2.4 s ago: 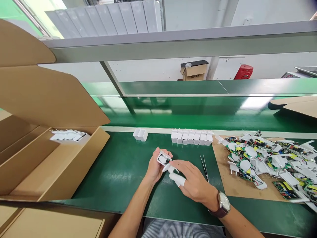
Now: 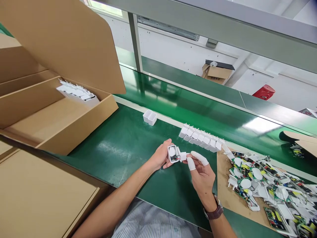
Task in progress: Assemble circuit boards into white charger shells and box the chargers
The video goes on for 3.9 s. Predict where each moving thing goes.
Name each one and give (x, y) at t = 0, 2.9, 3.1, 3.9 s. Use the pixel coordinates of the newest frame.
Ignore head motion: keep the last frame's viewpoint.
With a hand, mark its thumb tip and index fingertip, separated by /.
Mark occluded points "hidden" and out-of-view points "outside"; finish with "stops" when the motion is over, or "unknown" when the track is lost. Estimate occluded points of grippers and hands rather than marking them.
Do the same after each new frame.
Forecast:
white charger shell: (172, 153) hidden (193, 182) (185, 185)
circuit board with white plug cap: (176, 155) hidden (168, 170) (166, 176)
red-handled pliers: hidden outside (266, 215) (204, 197)
right hand: (190, 158)/(191, 153) outside/(297, 237) (270, 230)/(250, 211) (221, 207)/(219, 212)

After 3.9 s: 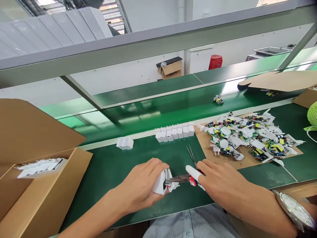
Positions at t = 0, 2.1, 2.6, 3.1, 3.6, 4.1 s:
circuit board with white plug cap: (169, 182) hidden hidden (170, 160) hidden hidden
red-handled pliers: (185, 179) (304, 153) (310, 147) (304, 144) (306, 144) (316, 149)
circuit board with white plug cap: (218, 100) (218, 100) (218, 100) (218, 100) (183, 108) (185, 107)
right hand: (201, 177)/(201, 182) (292, 160)/(296, 163) (304, 150)/(311, 150) (314, 149)/(304, 145) (306, 152)/(297, 148) (311, 164)/(305, 161)

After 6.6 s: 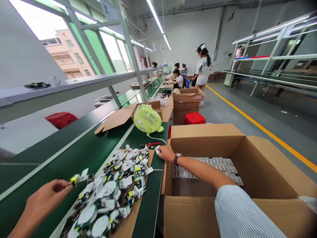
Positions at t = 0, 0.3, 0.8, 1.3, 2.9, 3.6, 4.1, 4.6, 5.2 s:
circuit board with white plug cap: (77, 178) (92, 170) hidden hidden hidden hidden hidden hidden hidden
circuit board with white plug cap: hidden hidden (93, 165) (81, 171) hidden hidden hidden hidden hidden
left hand: (73, 181)/(69, 188) (80, 165)/(82, 163) (91, 168)/(89, 168) (86, 163)/(84, 165) unknown
right hand: (157, 151)/(159, 150) (158, 150)/(157, 148) (159, 150)/(159, 151) (159, 150)/(158, 149) outside unknown

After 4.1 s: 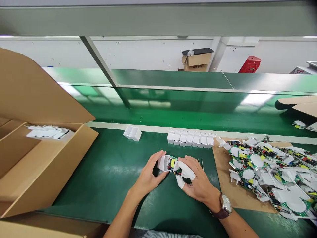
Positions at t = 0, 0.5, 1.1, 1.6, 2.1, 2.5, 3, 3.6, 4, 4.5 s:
white charger shell: (163, 163) (164, 164) (164, 164) (165, 164) (164, 164) (166, 165) (168, 166) (172, 164) (168, 164) (170, 167)
circuit board with white plug cap: (174, 165) (173, 165) (172, 164) (172, 164) (172, 164) (173, 166) (165, 165) (167, 167) (164, 163) (177, 158)
left hand: (165, 170)/(163, 153) (166, 171)/(166, 154) (166, 171)/(166, 155) (166, 172)/(166, 155) (166, 171)/(166, 155) (169, 173)/(168, 157) (167, 169)/(164, 152) (171, 177)/(157, 149) (161, 164)/(161, 153) (172, 180)/(159, 151)
right hand: (183, 175)/(178, 162) (180, 175)/(175, 160) (180, 174)/(176, 159) (180, 174)/(176, 159) (180, 173)/(176, 157) (177, 174)/(172, 159) (179, 172)/(173, 165) (177, 171)/(169, 167) (175, 170)/(169, 163) (175, 168)/(171, 161)

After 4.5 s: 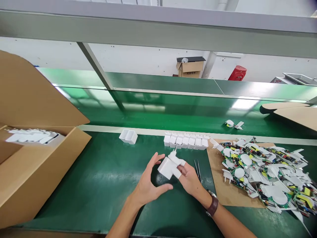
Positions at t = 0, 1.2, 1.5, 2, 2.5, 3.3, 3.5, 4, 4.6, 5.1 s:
white charger shell: (167, 169) (169, 167) (170, 169) (170, 169) (166, 168) (161, 142) stops
circuit board with white plug cap: (173, 159) (166, 169) (168, 168) (172, 165) (169, 164) hidden hidden hidden hidden hidden
circuit board with white plug cap: (232, 124) (232, 124) (232, 124) (232, 124) (232, 124) (232, 124) (232, 124) (207, 128) (215, 113) (168, 174)
left hand: (169, 182)/(156, 153) (167, 174)/(163, 155) (165, 175)/(168, 161) (174, 167)/(175, 164) (172, 176)/(171, 162) (152, 129)/(147, 118) (144, 124)/(137, 118) (191, 127)/(191, 119) (200, 116)/(192, 105) (170, 162)/(166, 163)
right hand: (172, 169)/(168, 163) (172, 173)/(172, 163) (168, 179)/(171, 155) (169, 180)/(171, 155) (171, 182)/(173, 156) (173, 183)/(169, 164) (171, 184)/(166, 170) (168, 185)/(169, 178) (172, 182)/(172, 175) (191, 179)/(193, 177)

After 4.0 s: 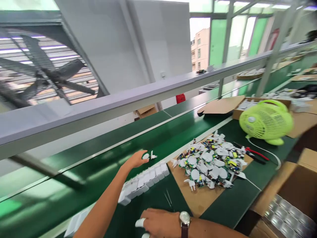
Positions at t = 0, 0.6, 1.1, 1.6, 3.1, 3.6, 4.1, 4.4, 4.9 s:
circuit board with white plug cap: (147, 157) (137, 147) (126, 227) (133, 221) (134, 215) (133, 217) (133, 217) (131, 217) (130, 217)
white charger shell: (91, 215) (91, 215) (91, 215) (91, 215) (129, 226) stops
left hand: (148, 160)/(148, 153) (138, 151)/(135, 145) (127, 212)/(133, 216) (95, 224)/(93, 214) (131, 232)/(120, 210) (132, 230)/(123, 208) stops
right hand: outside/(144, 232) (145, 235)/(145, 225) (162, 212)/(165, 209) (175, 195)/(172, 197) (145, 218)/(132, 202) (144, 222)/(130, 207) (145, 224)/(130, 208) (143, 224)/(129, 207) (141, 222)/(128, 206)

